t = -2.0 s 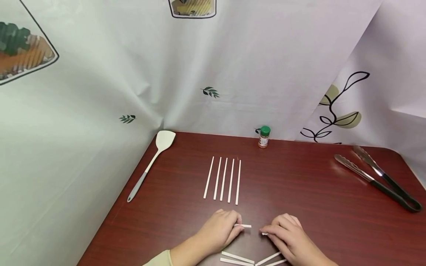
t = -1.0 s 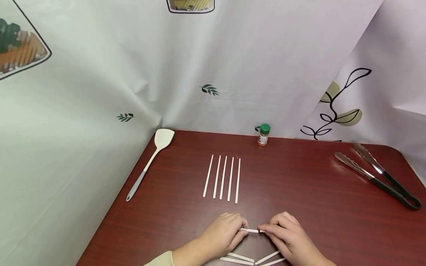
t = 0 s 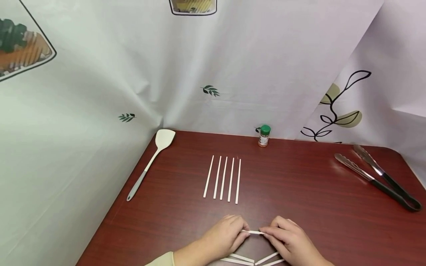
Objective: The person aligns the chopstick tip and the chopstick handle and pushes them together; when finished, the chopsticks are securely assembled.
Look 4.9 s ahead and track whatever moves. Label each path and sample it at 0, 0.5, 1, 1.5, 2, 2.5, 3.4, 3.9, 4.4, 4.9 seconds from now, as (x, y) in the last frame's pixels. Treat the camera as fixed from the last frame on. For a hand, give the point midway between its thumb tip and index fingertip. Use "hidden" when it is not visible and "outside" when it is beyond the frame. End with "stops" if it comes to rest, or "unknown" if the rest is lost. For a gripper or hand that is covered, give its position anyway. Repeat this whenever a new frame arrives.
white chopstick handle: (246, 231) (250, 232) (251, 233) (252, 233) (253, 235) (252, 230) (257, 225) (260, 224) (257, 222) (254, 210)
white chopstick tip: (264, 233) (264, 234) (264, 234) (265, 234) (265, 236) (279, 231) (279, 204) (269, 195) (260, 193) (253, 183)
left hand: (247, 236) (248, 237) (248, 239) (249, 239) (250, 241) (250, 235) (252, 239) (260, 236) (257, 234) (253, 219)
right hand: (262, 237) (261, 237) (261, 239) (261, 239) (262, 242) (266, 234) (280, 203) (267, 193) (257, 192) (250, 182)

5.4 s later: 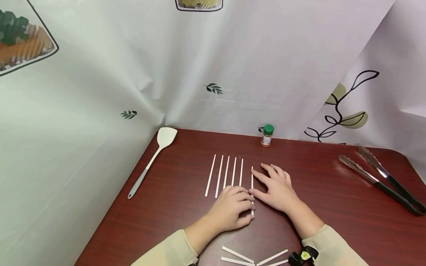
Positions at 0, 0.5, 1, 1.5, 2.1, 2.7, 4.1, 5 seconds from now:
white chopstick handle: (253, 204) (250, 196) stops
white chopstick handle: (238, 262) (238, 262) (238, 262) (238, 262) (238, 262) (238, 262) (248, 262) (247, 254)
left hand: (251, 215) (250, 211) (249, 209) (249, 207) (247, 207) (248, 209) (244, 264) (245, 257)
right hand: (249, 182) (248, 183) (248, 183) (247, 183) (248, 183) (253, 193) outside outside

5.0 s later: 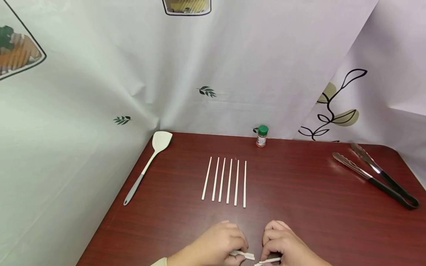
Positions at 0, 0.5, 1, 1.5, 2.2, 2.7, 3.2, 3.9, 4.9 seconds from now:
white chopstick handle: (240, 253) (238, 246) (240, 235) (246, 234) (248, 236) (248, 237) (251, 240) (251, 242) (253, 231)
white chopstick tip: (272, 260) (274, 243) (277, 235) (270, 242) (273, 242) (273, 242) (274, 242) (274, 245) (275, 218)
left hand: (242, 259) (241, 252) (244, 240) (245, 237) (247, 241) (247, 243) (246, 245) (245, 248) (247, 243)
right hand: outside (260, 248) (264, 238) (259, 245) (259, 245) (259, 247) (258, 249) (258, 250) (273, 217)

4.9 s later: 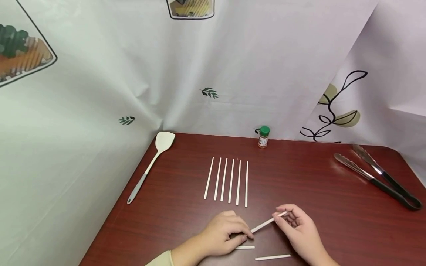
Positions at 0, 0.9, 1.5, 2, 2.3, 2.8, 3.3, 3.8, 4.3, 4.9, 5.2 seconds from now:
white chopstick handle: (254, 230) (260, 232) (258, 224) (258, 217) (256, 209) (255, 201) (255, 197) stops
white chopstick tip: (276, 217) (270, 203) (261, 194) (259, 189) (258, 184) (256, 179) (255, 174) stops
left hand: (248, 241) (262, 242) (260, 233) (258, 229) (255, 223) (255, 217) (254, 210) (254, 208) (254, 208) (256, 209) (258, 220)
right hand: (275, 217) (268, 195) (259, 189) (256, 192) (255, 193) (253, 194) (254, 191) (254, 191) (254, 191) (260, 188) (262, 195)

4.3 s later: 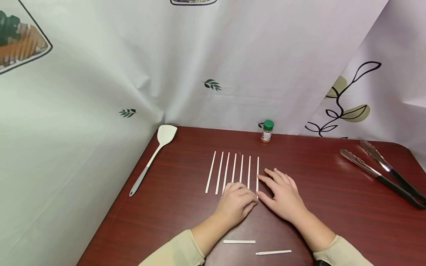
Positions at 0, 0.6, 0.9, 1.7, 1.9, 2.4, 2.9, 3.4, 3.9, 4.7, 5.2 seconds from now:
white chopstick handle: (240, 242) (240, 242) (240, 242) (240, 242) (240, 242) (247, 236) (246, 225) (248, 224) (252, 227) stops
white chopstick tip: (274, 253) (274, 253) (274, 253) (274, 253) (274, 253) (271, 256) (271, 244) (275, 233) stops
left hand: (256, 204) (258, 205) (260, 216) (249, 256) (248, 251) (247, 240) (245, 229) (246, 228) (248, 231) (248, 231) (250, 234)
right hand: (256, 187) (262, 184) (264, 191) (261, 222) (258, 246) (258, 265) (259, 253) (260, 235) stops

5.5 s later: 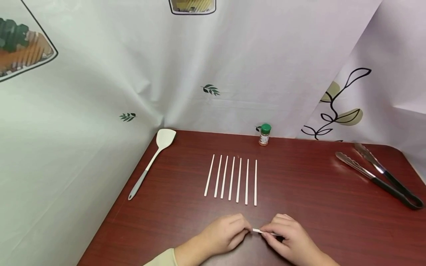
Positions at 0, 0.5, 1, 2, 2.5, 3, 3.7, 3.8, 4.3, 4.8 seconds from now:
white chopstick handle: (254, 230) (254, 230) (252, 228) (254, 226) (262, 224) (263, 234) (267, 216) (267, 213) (268, 199) (266, 194)
white chopstick tip: (274, 234) (274, 233) (274, 232) (277, 229) (280, 207) (272, 204) (269, 188) (269, 185) (267, 174) (265, 171)
left hand: (249, 235) (249, 234) (248, 234) (251, 230) (256, 242) (264, 247) (268, 225) (269, 222) (269, 207) (267, 203)
right hand: (258, 236) (259, 236) (260, 236) (263, 232) (276, 209) (270, 199) (265, 185) (265, 184) (264, 172) (263, 173)

